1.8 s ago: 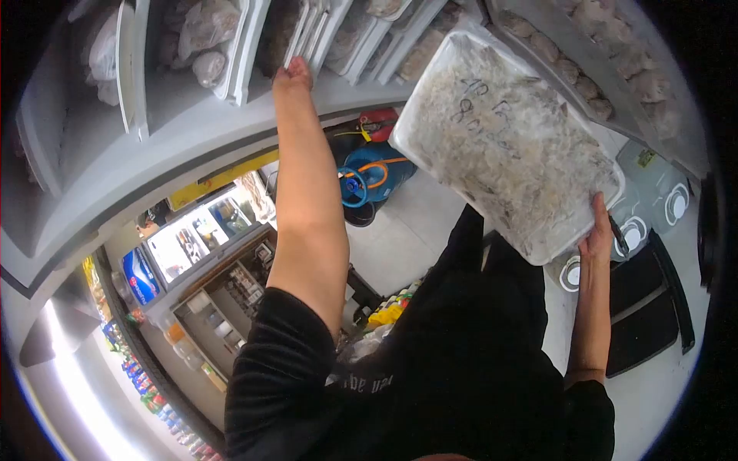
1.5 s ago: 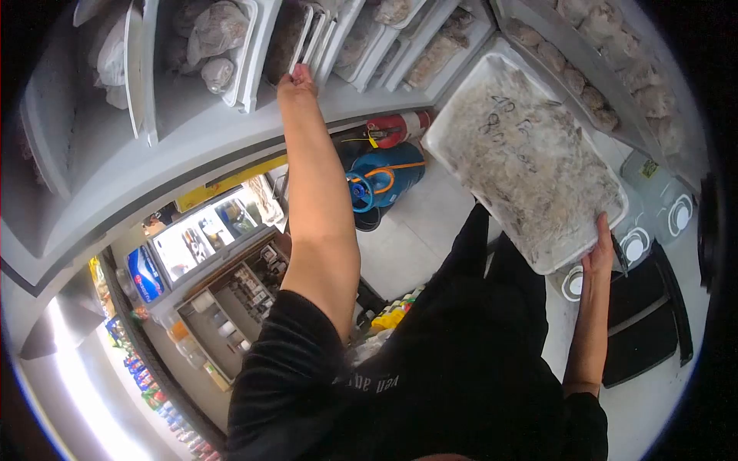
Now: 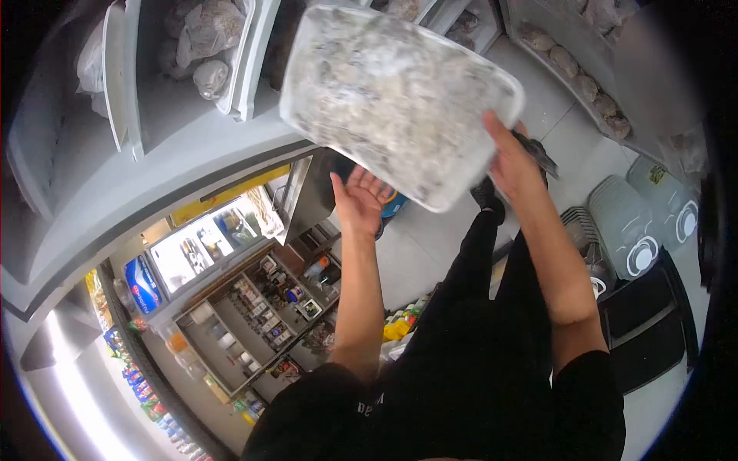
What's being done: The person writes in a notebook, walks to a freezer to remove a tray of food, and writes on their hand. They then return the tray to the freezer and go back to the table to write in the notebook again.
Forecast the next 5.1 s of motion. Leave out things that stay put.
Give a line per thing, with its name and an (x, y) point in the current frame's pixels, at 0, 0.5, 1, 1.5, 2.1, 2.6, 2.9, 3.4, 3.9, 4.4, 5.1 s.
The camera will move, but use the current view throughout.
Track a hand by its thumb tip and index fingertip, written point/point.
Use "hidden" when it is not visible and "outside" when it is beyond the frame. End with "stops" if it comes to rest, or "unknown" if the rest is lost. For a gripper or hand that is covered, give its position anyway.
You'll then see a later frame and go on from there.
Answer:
white tray of frozen food: (398, 104) (302, 63) (285, 45) (284, 39) (280, 36) (291, 39) (283, 34) (284, 34) stops
black pen: (535, 152) (349, 73) (380, 83) (380, 70) (397, 75) (402, 74) (402, 73) (486, 31) (388, 44) (343, 51) (327, 53)
left hand: (329, 170)/(367, 158) (296, 123)/(313, 99) (268, 94)/(285, 79) (262, 85)/(289, 68) (260, 79)/(297, 64) (272, 72)/(301, 60) (265, 71)/(288, 55) (260, 78)/(282, 60) (267, 75)/(283, 63) (267, 74)/(284, 67) (275, 72)/(287, 71)
right hand: (485, 111)/(473, 101) (302, 57)/(310, 50) (352, 68)/(353, 55) (352, 56)/(350, 49) (369, 63)/(364, 58) (373, 61)/(369, 58) (373, 60)/(369, 56) (465, 115)/(448, 113) (354, 31)/(362, 26) (323, 45)/(328, 38) (321, 52)/(323, 35)

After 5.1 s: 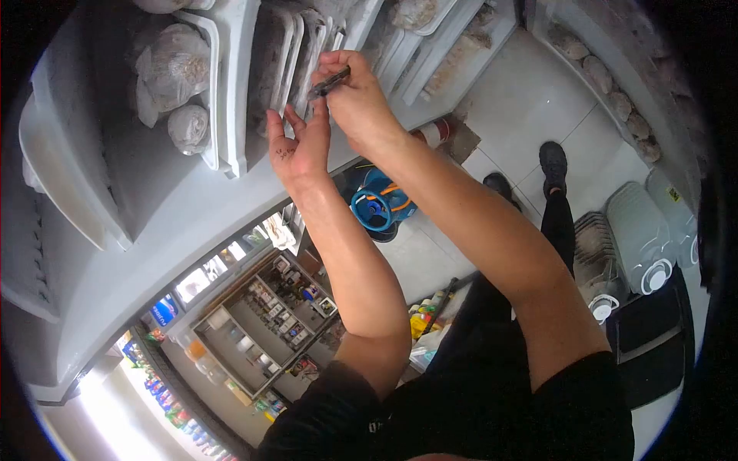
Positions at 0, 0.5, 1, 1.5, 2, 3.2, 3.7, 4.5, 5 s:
white tray of frozen food: (277, 60) (255, 57) (244, 54) (245, 57) (287, 69) hidden hidden hidden hidden
stack of white food trays: (314, 48) (292, 54) (293, 46) (293, 44) (316, 66) hidden hidden hidden hidden
black pen: (330, 83) (346, 105) (295, 110) (291, 117) hidden hidden hidden hidden hidden
upright freezer door: (623, 81) (623, 81) (623, 81) (623, 81) (623, 81) hidden outside hidden hidden
left hand: (266, 109)/(282, 103) (249, 115)/(275, 93) (241, 114)/(271, 90) (250, 110)/(264, 91) (298, 109)/(306, 101) (422, 324)/(451, 296) (294, 269)/(313, 239) unknown
right hand: (322, 83)/(322, 58) (332, 93)/(336, 76) (297, 86)/(308, 73) (289, 89)/(294, 81) (500, 135)/(494, 123) unknown

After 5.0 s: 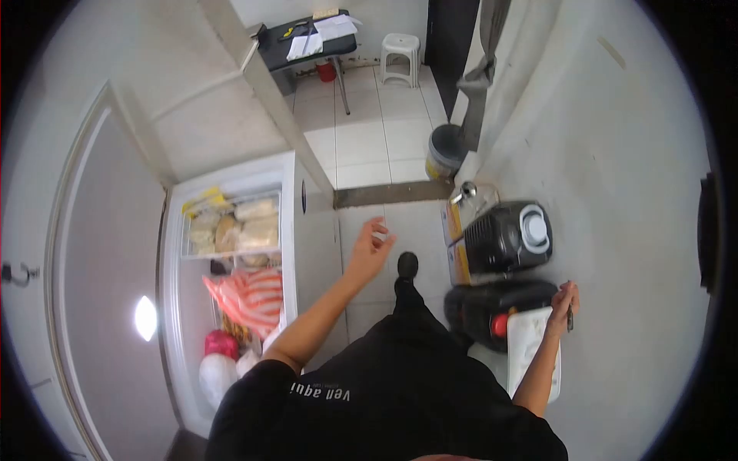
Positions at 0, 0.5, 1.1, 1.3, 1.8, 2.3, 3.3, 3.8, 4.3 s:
black pen: (570, 315) outside outside outside outside (336, 6) (332, 14) stops
left hand: (390, 236)/(380, 217) (334, 93)/(323, 92) (322, 35)/(314, 34) (318, 38)/(311, 38) (346, 8)/(343, 7) (346, 16)/(338, 18) stops
right hand: (573, 278)/(563, 283) outside outside outside outside (331, 11)/(334, 10) (328, 18)/(331, 17) stops

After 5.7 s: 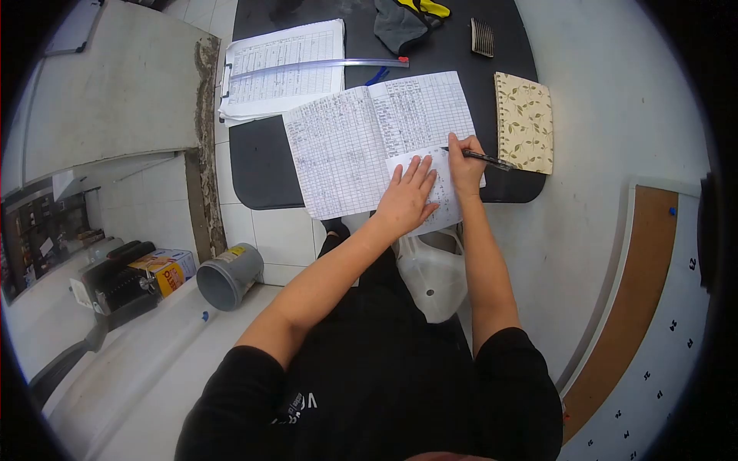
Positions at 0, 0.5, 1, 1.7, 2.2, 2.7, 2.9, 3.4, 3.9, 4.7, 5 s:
black pen: (481, 157) (477, 155) (468, 150) (484, 159) (485, 161) (483, 161) (482, 160) (482, 160) (489, 160) (490, 166) (487, 172)
left hand: (435, 203)/(433, 168) (436, 201)/(433, 168) (434, 203)/(433, 168) (436, 214)/(434, 178) (438, 207)/(434, 172) (428, 200)/(434, 173) (420, 198)/(433, 173) (420, 201)/(433, 172) (423, 200)/(434, 170) stops
right hand: (451, 133)/(458, 149) (444, 131)/(453, 146) (436, 131)/(447, 144) (450, 134)/(458, 151) (455, 135)/(462, 151) (453, 133)/(460, 150) (452, 134)/(460, 151) (451, 133)/(459, 150) (456, 132)/(464, 148) (458, 136)/(464, 153) (456, 144)/(461, 159)

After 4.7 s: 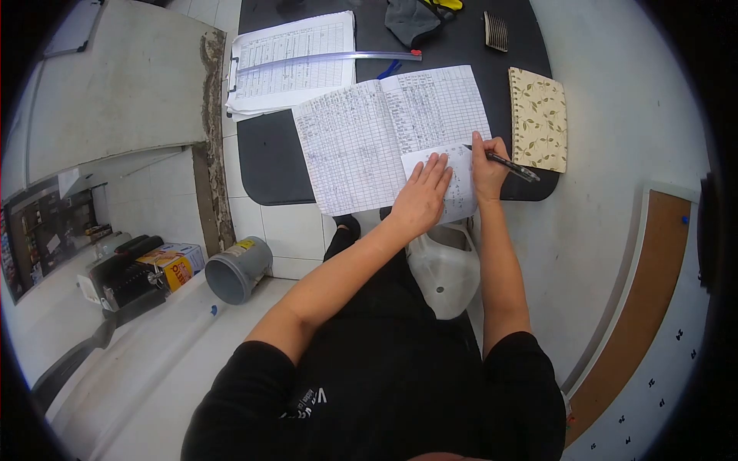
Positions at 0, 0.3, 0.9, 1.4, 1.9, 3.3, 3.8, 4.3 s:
black pen: (505, 164) (502, 170) (503, 171) (511, 189) (516, 183) (497, 148) (515, 184) (500, 157)
small handwritten paper slip: (442, 186) (441, 185) (442, 185) (452, 167) (452, 164) (447, 166) (456, 196) (457, 199)
left hand: (438, 195)/(449, 166) (440, 193)/(448, 164) (442, 196)/(447, 166) (451, 161)/(455, 134) (323, 163)/(311, 137) (276, 152)/(259, 134) (458, 217)/(457, 185) (459, 213)/(457, 186)
right hand: (473, 133)/(479, 150) (471, 140)/(476, 156) (472, 141)/(477, 158) (497, 147)/(494, 144) (504, 140)/(498, 138) (464, 118)/(457, 123) (489, 158)/(472, 161) (461, 145)/(467, 147)

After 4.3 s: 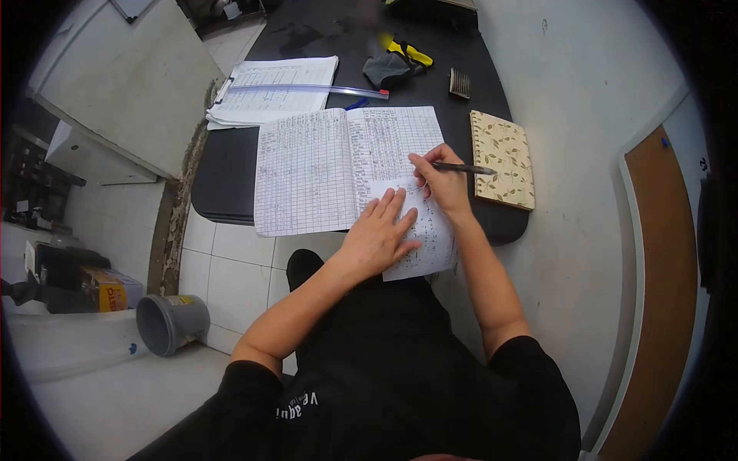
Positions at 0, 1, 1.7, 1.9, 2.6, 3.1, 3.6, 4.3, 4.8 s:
black pen: (459, 167) (438, 161) (440, 158) (441, 159) (439, 159) (454, 166) (481, 166) (485, 160) (448, 164)
right hand: (416, 152)/(424, 160) (403, 156)/(419, 167) (404, 158)/(419, 167) (406, 157)/(420, 167) (405, 158)/(420, 166) (417, 154)/(429, 168) (444, 150)/(453, 167) (443, 149)/(454, 161) (408, 155)/(424, 169)

